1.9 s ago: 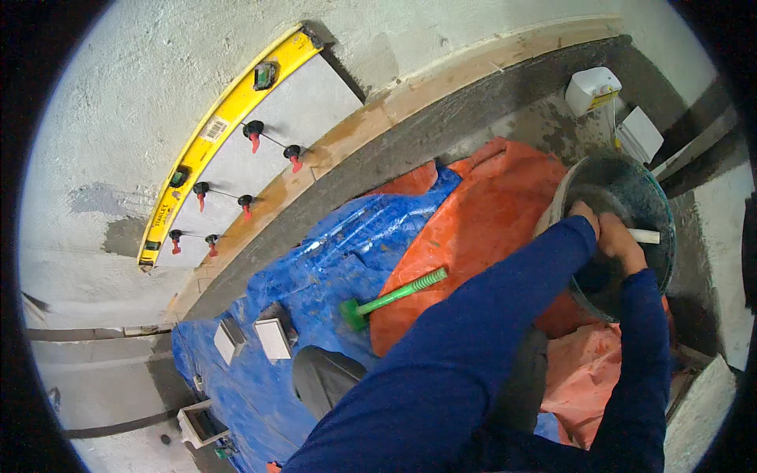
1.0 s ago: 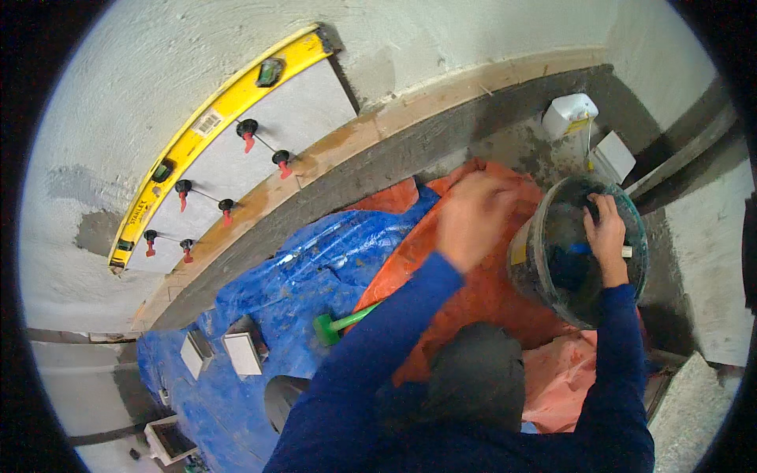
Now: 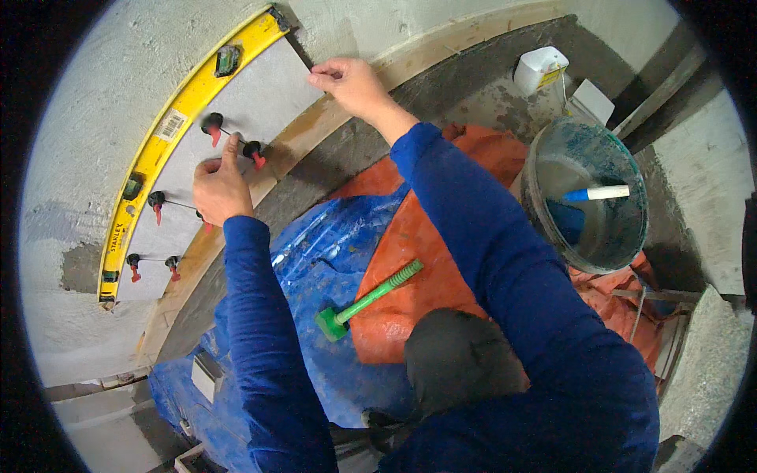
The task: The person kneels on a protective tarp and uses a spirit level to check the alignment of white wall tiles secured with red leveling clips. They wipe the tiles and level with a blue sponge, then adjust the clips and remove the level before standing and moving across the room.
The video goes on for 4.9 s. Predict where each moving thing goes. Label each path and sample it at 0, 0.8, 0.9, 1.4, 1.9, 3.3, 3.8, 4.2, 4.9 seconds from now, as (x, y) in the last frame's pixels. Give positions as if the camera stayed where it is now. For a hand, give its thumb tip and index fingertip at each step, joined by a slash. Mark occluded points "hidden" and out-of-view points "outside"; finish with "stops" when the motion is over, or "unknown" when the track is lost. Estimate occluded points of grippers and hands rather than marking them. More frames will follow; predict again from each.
left hand: (238, 138)/(224, 169) (237, 136)/(222, 164) (237, 136)/(222, 164) (237, 137)/(223, 165) (238, 137)/(225, 165) (328, 385)/(320, 373) (338, 395)/(325, 381) (352, 422)/(349, 410) (341, 407)/(336, 389)
right hand: (308, 79)/(313, 75) (305, 76)/(315, 76) (305, 76)/(315, 75) (306, 77)/(316, 75) (307, 76)/(316, 75) (576, 199)/(579, 199) (595, 169)/(595, 166) (594, 170)/(589, 165) (601, 181)/(609, 170)

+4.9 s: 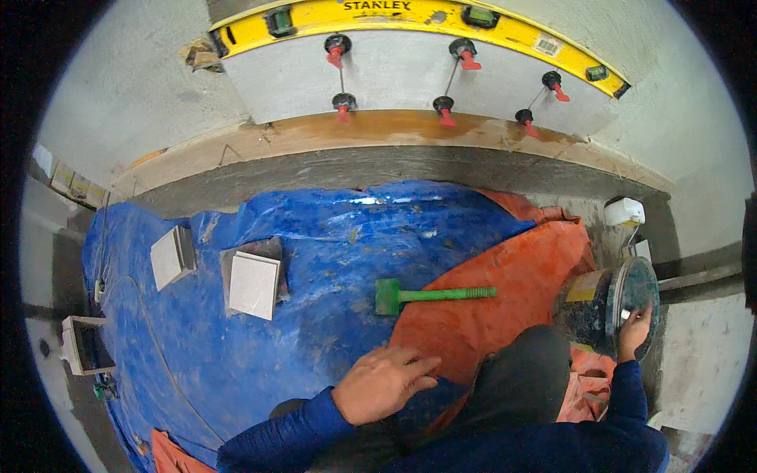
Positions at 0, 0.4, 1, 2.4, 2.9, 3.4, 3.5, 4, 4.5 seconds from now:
left hand: (427, 388)/(430, 366) (429, 383)/(420, 370) outside unknown
right hand: (636, 308)/(643, 304) (626, 299)/(637, 289) outside/(584, 430) unknown

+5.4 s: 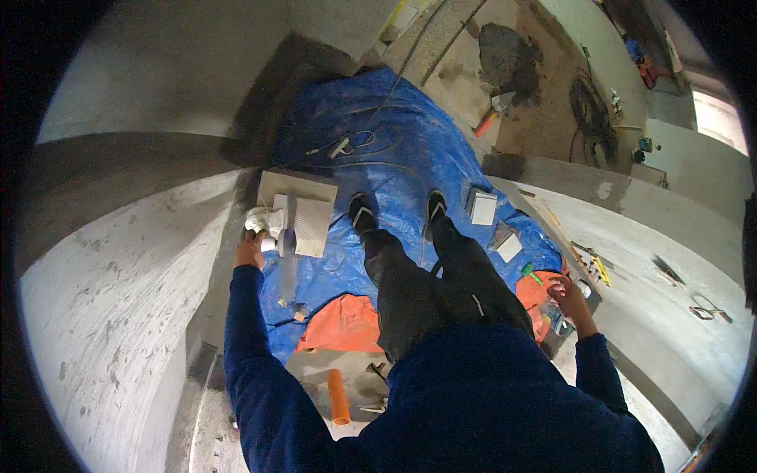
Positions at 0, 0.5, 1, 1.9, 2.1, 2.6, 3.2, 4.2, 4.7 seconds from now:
beige plastic stool: (300, 213) (300, 213) (300, 213) (300, 213) (300, 213) (298, 208) (312, 198) (497, 34) (529, 2)
small white clip fan: (272, 236) (272, 238) (272, 238) (265, 240) (266, 241) (272, 241) (280, 225) (555, 23) outside
left hand: (256, 252)/(263, 233) (263, 250)/(260, 231) (266, 252)/(263, 235) (248, 259)/(250, 239) (251, 258)/(251, 239) (254, 263)/(257, 238) (255, 250)/(250, 228) (518, 32)/outside outside
right hand: (549, 291)/(549, 281) (526, 271)/(528, 259) (526, 281)/(527, 269) (416, 249)/(414, 240) (379, 244)/(378, 239) (327, 210)/(315, 217) (342, 181)/(334, 195) (531, 41)/(521, 37) outside/(545, 10)

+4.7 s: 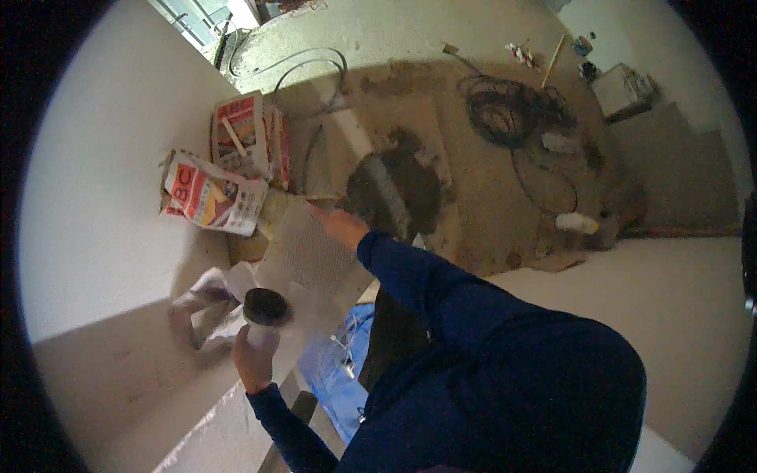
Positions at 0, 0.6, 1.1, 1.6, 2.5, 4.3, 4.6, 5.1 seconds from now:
beige plastic stool: (310, 258) (312, 194) (340, 187) (347, 179) (369, 171) (393, 69) (388, 57) (387, 62)
small white clip fan: (263, 317) (224, 217) (272, 195) (284, 185) (296, 151) (354, 32) (350, 28) (356, 36)
white power strip with grey cord: (347, 364) (347, 364) (347, 364) (347, 364) hidden (378, 194) (359, 142) (372, 128)
left hand: (271, 334)/(252, 324) (252, 246)/(232, 237) (293, 244)/(273, 250) (344, 265)/(326, 264) (278, 315)/(282, 315) (273, 67)/(273, 69) (277, 25)/(279, 32) (306, 18)/(307, 22)
right hand: (311, 211)/(329, 222) (302, 148)/(316, 153) (324, 138)/(323, 152) (336, 135)/(341, 145) (361, 123)/(358, 127) (416, 42)/(417, 58) (405, 35)/(407, 49) (405, 40)/(405, 55)

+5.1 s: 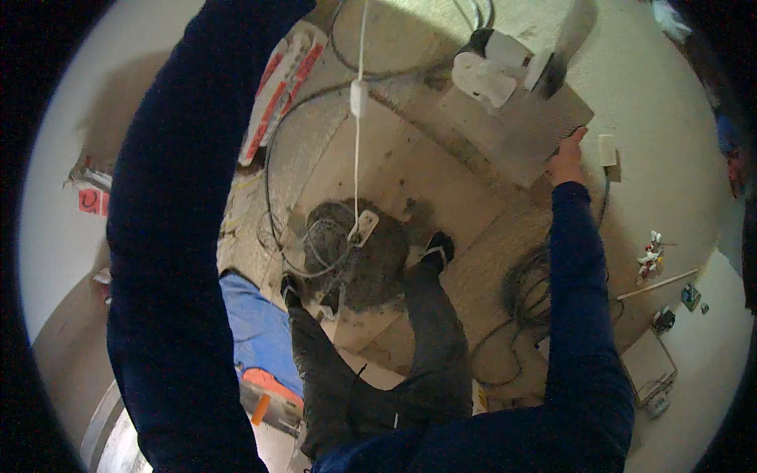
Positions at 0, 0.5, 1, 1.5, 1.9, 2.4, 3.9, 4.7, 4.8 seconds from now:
small white clip fan: (511, 57) (577, 110) stops
white power strip with grey cord: (364, 227) (370, 219) (362, 223) (387, 207) (348, 212) hidden (345, 73) hidden hidden
left hand: outside (362, 7)/(359, 13) (305, 82)/(305, 76) (289, 130)/(289, 117) (312, 275)/(304, 253) (277, 157)/(275, 153) (284, 277)/(273, 269) (329, 319)/(332, 298) (351, 315)/(355, 293)
right hand: (585, 129)/(561, 134) (582, 175)/(574, 175) (361, 203)/(370, 188) (338, 219)/(352, 213) (316, 161)/(322, 175) (328, 118)/(333, 89) (349, 297)/(358, 289) (417, 398)/(419, 392) (411, 397)/(413, 390)

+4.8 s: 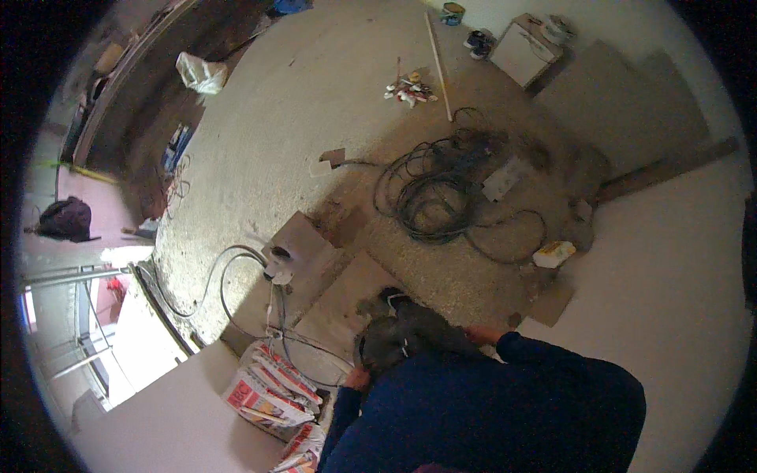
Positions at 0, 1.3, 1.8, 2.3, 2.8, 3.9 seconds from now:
left hand: (373, 370)/(369, 364) (256, 71)/(256, 70) outside (314, 8)/(315, 9) (282, 33)/(285, 39) (307, 9)/(309, 14)
right hand: (466, 341)/(466, 337) (457, 175)/(459, 176) (464, 34)/(467, 36) (445, 115)/(447, 117) (389, 28)/(389, 32) outside/(398, 3)

